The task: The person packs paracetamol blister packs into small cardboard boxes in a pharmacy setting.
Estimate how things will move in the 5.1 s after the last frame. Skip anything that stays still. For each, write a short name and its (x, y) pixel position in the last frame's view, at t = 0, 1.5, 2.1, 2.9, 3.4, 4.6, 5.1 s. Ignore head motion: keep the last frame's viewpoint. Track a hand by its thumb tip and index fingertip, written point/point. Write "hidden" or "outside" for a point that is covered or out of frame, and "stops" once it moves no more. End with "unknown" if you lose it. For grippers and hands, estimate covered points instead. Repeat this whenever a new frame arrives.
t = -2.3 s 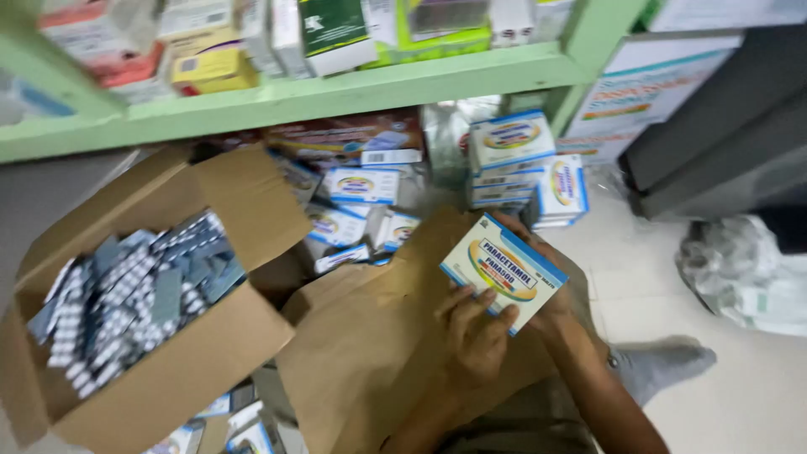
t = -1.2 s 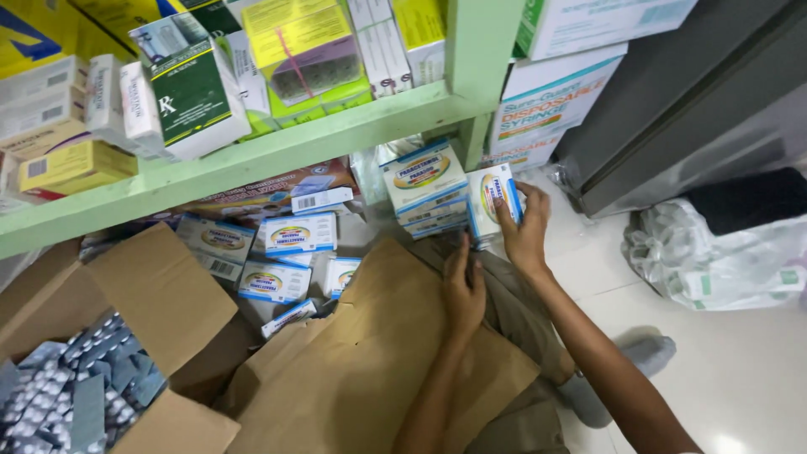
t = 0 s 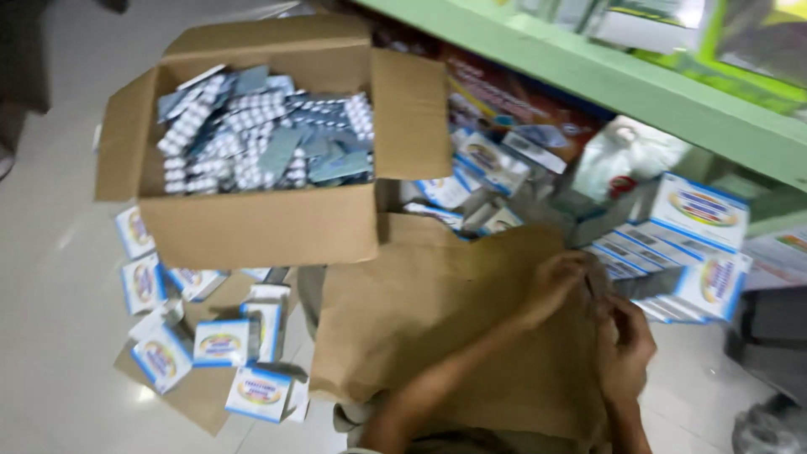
open paracetamol box: hidden (540, 245) (605, 322) (573, 344) (579, 341) (540, 311) (541, 280)
left hand: (581, 272)/(583, 258) (518, 265)/(497, 218) (586, 381)/(563, 254) (544, 379)/(529, 271) (563, 399)/(524, 270) (551, 393)/(530, 253) (407, 189)/(399, 165)
right hand: (602, 310)/(609, 296) (581, 260)/(577, 263) (603, 329)/(635, 350) (599, 368)/(613, 385) (632, 373)/(615, 367) (515, 388)/(583, 260) (527, 327)/(597, 235)

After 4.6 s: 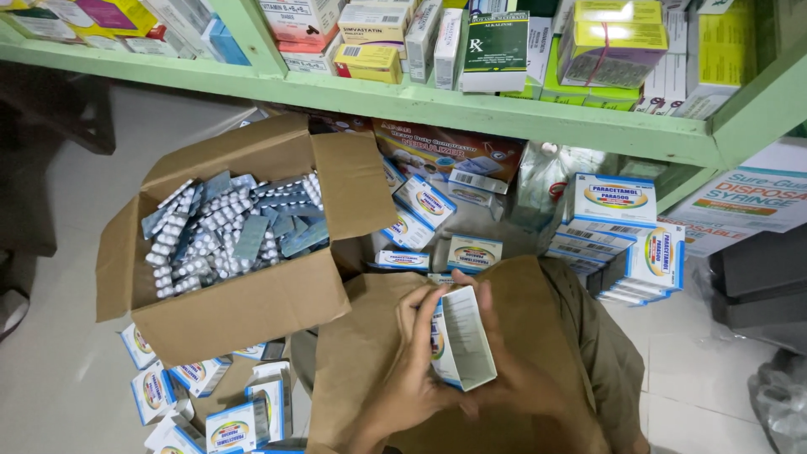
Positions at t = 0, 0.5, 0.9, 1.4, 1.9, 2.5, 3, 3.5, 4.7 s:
open paracetamol box: (460, 338) (463, 307) (469, 301) (470, 304) (475, 296) (480, 293) (473, 296) (476, 292) (481, 290)
silver blister pack of tablets: hidden hidden hidden (257, 225) (378, 290) (457, 314) (463, 292) (468, 291) (479, 298)
left hand: (485, 414)/(440, 287) (337, 249)/(326, 229) (272, 245)/(245, 237) (263, 237)/(246, 232) (357, 289)/(349, 275) (476, 339)/(445, 273) (490, 353)/(494, 303) (505, 352)/(484, 295) (307, 189)/(303, 185)
right hand: (456, 416)/(485, 283) (461, 355)/(500, 257) (466, 350)/(500, 255) (466, 350)/(495, 256) (458, 343)/(496, 250) (458, 336)/(497, 253) (456, 331)/(493, 256) (467, 317)/(498, 254) (450, 327)/(499, 250)

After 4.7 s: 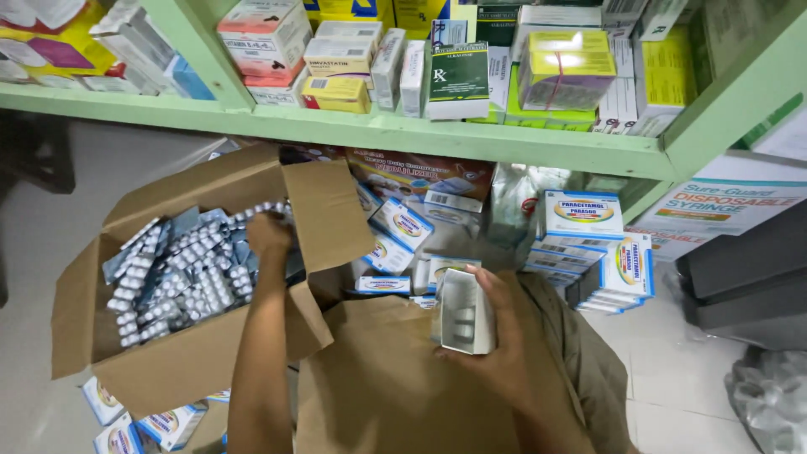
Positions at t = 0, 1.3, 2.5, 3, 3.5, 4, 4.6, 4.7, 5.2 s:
open paracetamol box: (463, 311) (459, 312) (461, 310) (457, 313) (457, 313) (462, 315) (468, 311) (468, 311) (453, 328)
silver blister pack of tablets: (265, 211) (416, 335) (433, 330) (441, 322) (447, 311) (454, 309) (461, 311) (462, 312) (445, 332)
left hand: (283, 220)/(279, 216) (393, 349)/(380, 336) (430, 343)/(413, 351) (442, 335)/(435, 309) (465, 363)/(463, 314) (472, 361)/(463, 319) (483, 357)/(472, 304) (484, 357)/(473, 303) (482, 379)/(450, 317)
right hand: (435, 352)/(477, 271) (431, 349)/(470, 273) (433, 344)/(473, 271) (437, 339)/(466, 274) (448, 354)/(470, 277) (461, 325)/(471, 275) (458, 343)/(483, 273) (453, 345)/(485, 275) (441, 355)/(462, 290)

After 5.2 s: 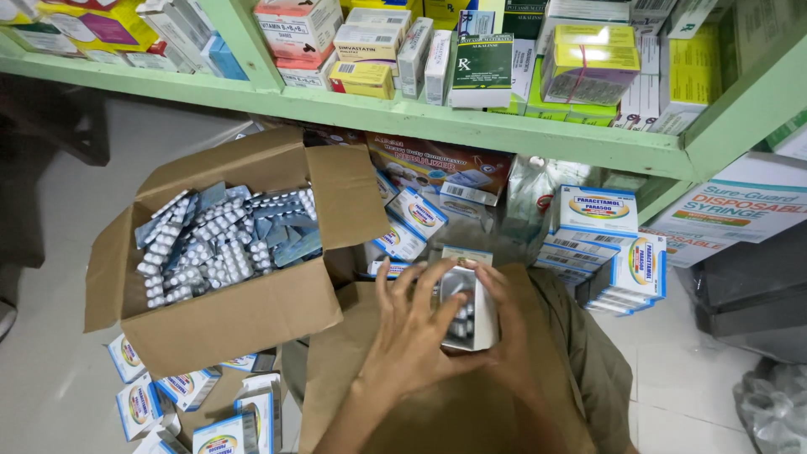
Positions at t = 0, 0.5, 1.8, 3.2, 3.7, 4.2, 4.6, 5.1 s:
silver blister pack of tablets: hidden hidden hidden (201, 217) (391, 251) (439, 288) (454, 297) (461, 300)
left hand: (492, 358)/(464, 297) (460, 348)/(442, 289) (251, 266)/(242, 249) (214, 230)/(203, 229) (372, 253)/(396, 219) (453, 318)/(430, 265) (471, 327)/(464, 277) (471, 323)/(476, 278)
right hand: (453, 333)/(478, 271) (431, 353)/(469, 270) (433, 346)/(470, 263) (441, 340)/(478, 257) (439, 336)/(478, 254) (443, 332)/(483, 255) (451, 327)/(480, 256) (448, 324)/(482, 256)

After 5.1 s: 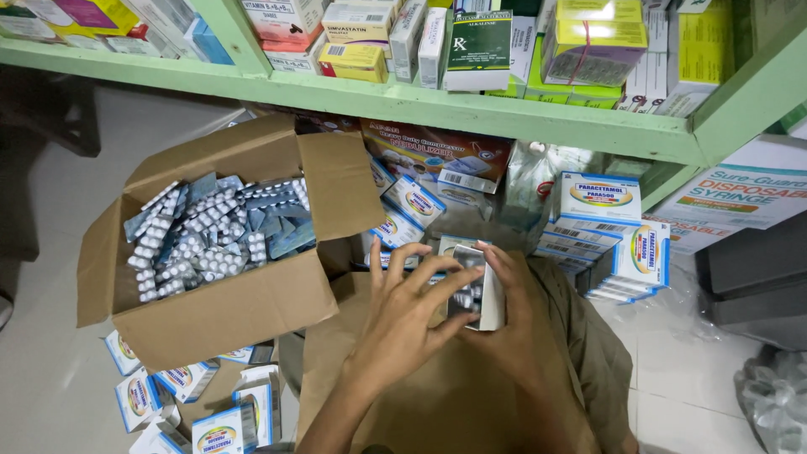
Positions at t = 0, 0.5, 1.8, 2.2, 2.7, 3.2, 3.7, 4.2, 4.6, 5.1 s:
silver blister pack of tablets: hidden hidden hidden hidden hidden hidden (210, 217) (283, 209) (378, 223) (460, 302)
left hand: (474, 319)/(479, 273) (473, 325)/(481, 272) (450, 333)/(443, 301) (252, 236)/(240, 222) (269, 251)/(255, 230) (267, 245)/(246, 232) (261, 237)/(237, 219) (295, 218)/(262, 188) (382, 267)/(331, 246) (460, 330)/(462, 302)

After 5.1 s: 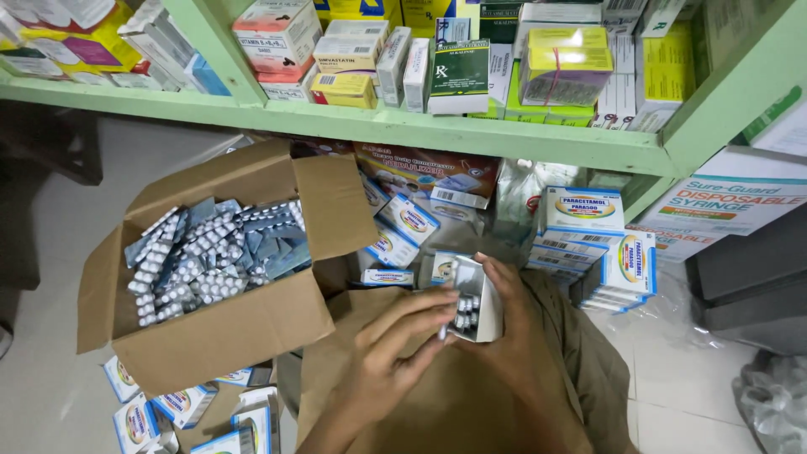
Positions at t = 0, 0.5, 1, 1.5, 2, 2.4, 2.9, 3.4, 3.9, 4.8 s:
silver blister pack of tablets: (450, 313) (459, 317) (456, 316) (461, 316) (467, 310) (468, 311) (465, 312) (461, 310) (459, 317) hidden
silver blister pack of tablets: hidden hidden hidden hidden hidden hidden hidden (164, 252) (320, 263) (436, 296)
left hand: (451, 340)/(452, 312) (454, 342)/(466, 303) (456, 346)/(453, 306) (460, 345)/(456, 307) (467, 354)/(460, 317) (458, 350)/(451, 315) (197, 270)/(186, 260) (162, 275)/(153, 257) (314, 297)/(290, 282) (405, 348)/(427, 308)

